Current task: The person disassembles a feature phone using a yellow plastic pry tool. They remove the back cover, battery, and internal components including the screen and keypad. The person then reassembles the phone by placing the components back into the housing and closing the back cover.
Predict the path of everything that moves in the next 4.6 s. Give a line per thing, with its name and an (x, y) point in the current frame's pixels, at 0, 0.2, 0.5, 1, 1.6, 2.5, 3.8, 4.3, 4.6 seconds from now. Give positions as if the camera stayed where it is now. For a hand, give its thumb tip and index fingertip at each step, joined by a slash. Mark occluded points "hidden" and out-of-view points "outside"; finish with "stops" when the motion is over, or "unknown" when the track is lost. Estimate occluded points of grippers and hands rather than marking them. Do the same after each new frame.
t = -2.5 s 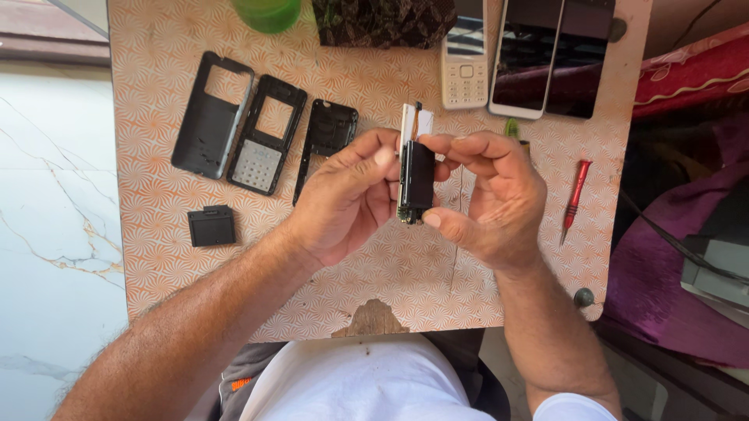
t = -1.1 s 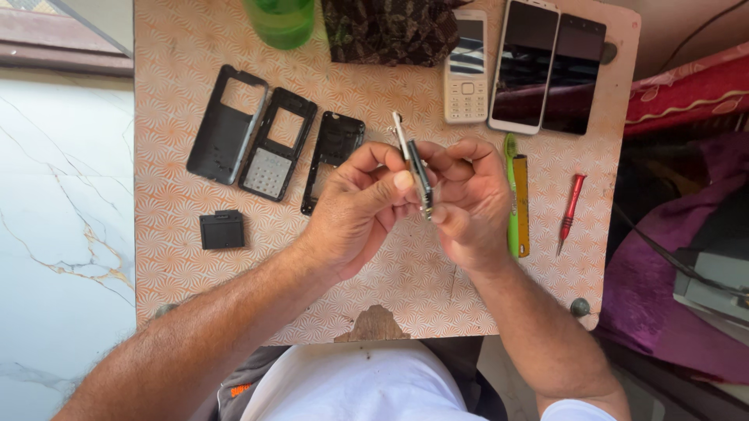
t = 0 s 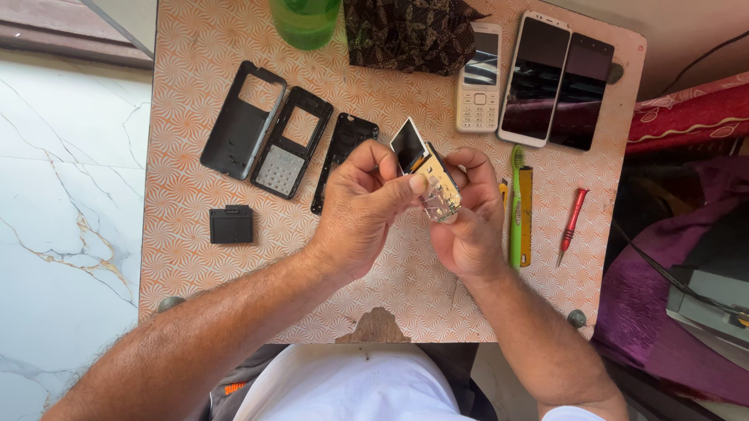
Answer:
phone circuit board with screen: (426, 171) (426, 171) (427, 179) (423, 182) (418, 179) (421, 183) stops
left hand: (417, 179)/(390, 177) (420, 185)/(387, 181) (419, 195)/(390, 189) (415, 195)/(386, 191) (412, 190)/(382, 183) (419, 198)/(396, 193) stops
right hand: (445, 211)/(453, 154) (447, 215)/(449, 161) (471, 205)/(446, 168) (447, 201)/(435, 184) (442, 202)/(434, 189) (434, 200)/(438, 196) stops

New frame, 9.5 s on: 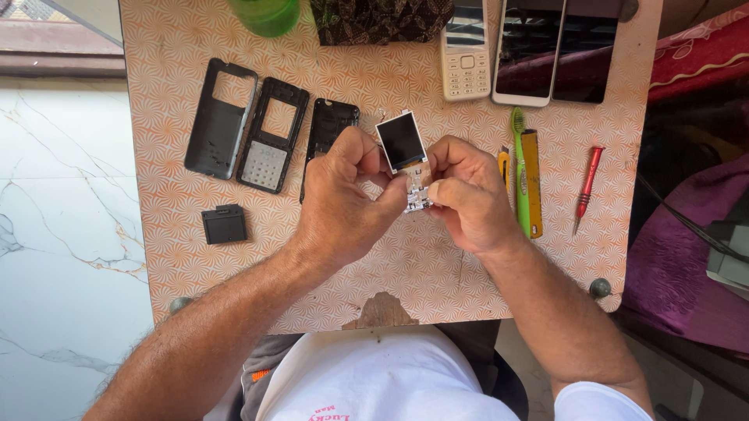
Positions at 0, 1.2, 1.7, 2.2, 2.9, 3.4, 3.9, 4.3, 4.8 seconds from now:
phone circuit board with screen: (408, 164) (422, 173) (417, 166) (416, 166) (413, 164) (392, 146) (396, 161) (401, 171) (399, 177)
black phone battery: hidden hidden hidden hidden hidden (405, 146) (412, 155) (417, 161) (416, 163)
left hand: (402, 179)/(369, 176) (415, 192)/(387, 188) (410, 184)/(376, 178) (412, 184)/(377, 177) (407, 180)/(395, 169) (405, 161)/(406, 147) (384, 150)/(400, 150) (391, 162)/(400, 160) (385, 157)/(405, 165)
right hand: (435, 187)/(428, 174) (440, 183)/(426, 168) (445, 185)/(430, 167) (441, 185)/(426, 167) (423, 180)/(424, 169) (417, 191)/(404, 170) (408, 185)/(419, 158) (418, 192)/(429, 160) (426, 193)/(434, 156)

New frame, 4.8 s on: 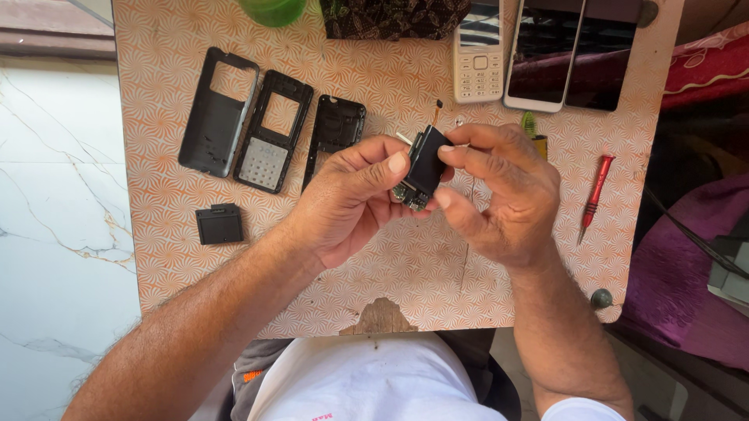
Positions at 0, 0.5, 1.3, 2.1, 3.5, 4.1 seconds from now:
phone circuit board with screen: (411, 175) (411, 179) (407, 175) (409, 176) (417, 164) (430, 151)
black phone battery: (428, 161) (434, 151) (423, 161) (426, 163) (427, 168) (447, 152)
left hand: (397, 154)/(416, 163) (395, 155)/(416, 165) (392, 157)/(414, 165) (398, 165)/(415, 164) (409, 171)/(409, 167) (428, 153)/(418, 159)
right hand: (436, 192)/(447, 155) (443, 185)/(452, 146) (431, 193)/(440, 154) (430, 196)/(440, 158) (424, 204)/(471, 146) (439, 192)/(468, 133)

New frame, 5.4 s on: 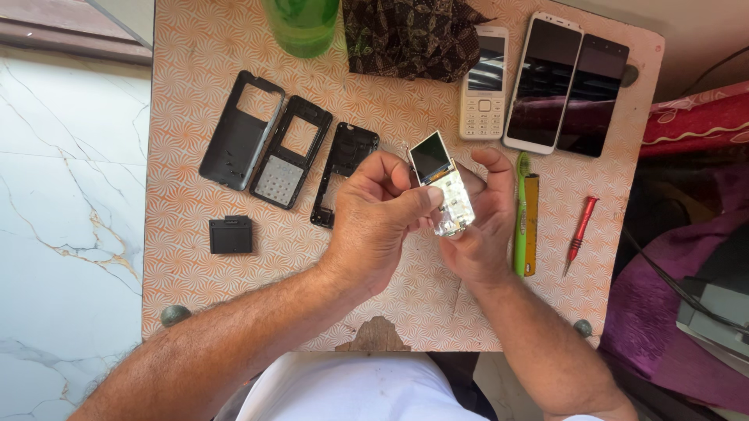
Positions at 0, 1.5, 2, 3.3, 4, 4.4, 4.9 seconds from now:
phone circuit board with screen: (442, 184) (420, 190) (417, 193) (424, 188) (423, 191) (423, 189) (435, 185)
black inner phone frame: (344, 170) (344, 170) (344, 170) (344, 170) (351, 167) (346, 166) (339, 152)
left hand: (433, 194)/(406, 187) (417, 205)/(396, 192) (413, 207)/(393, 194) (409, 212)/(393, 183) (409, 212)/(413, 205) (409, 210)/(411, 196) (390, 195)/(385, 159)
right hand: (445, 224)/(474, 153) (435, 212)/(437, 205) (430, 210)/(435, 207) (435, 206)/(439, 203) (435, 210)/(438, 203) (436, 207)/(438, 201) (448, 202)/(452, 199)

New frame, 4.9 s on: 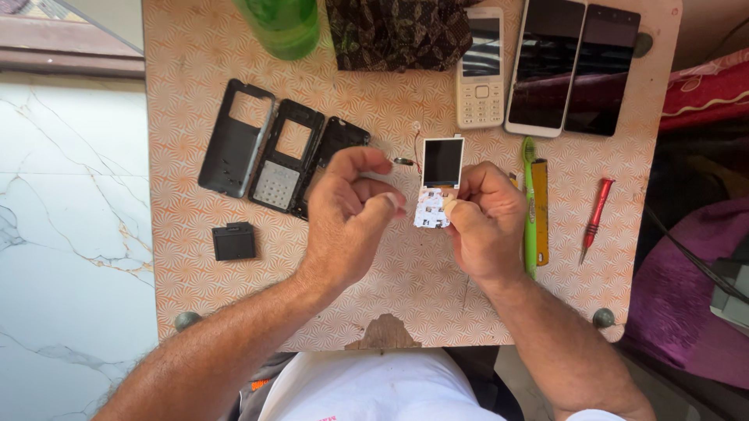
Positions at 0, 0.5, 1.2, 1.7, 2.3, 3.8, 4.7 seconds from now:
phone circuit board with screen: (438, 184) (431, 188) (426, 193) stops
left hand: (390, 199)/(384, 161) (415, 219)/(427, 195) (411, 213)/(417, 206) (410, 208)/(412, 210) (409, 211)/(410, 209) (412, 210)/(411, 205) (416, 209)/(419, 210)
right hand: (452, 201)/(457, 197) (446, 205)/(449, 200) (439, 211)/(441, 204) (436, 212)/(438, 205) (435, 209)/(435, 204) (438, 216)/(436, 201) (445, 211)/(439, 206)

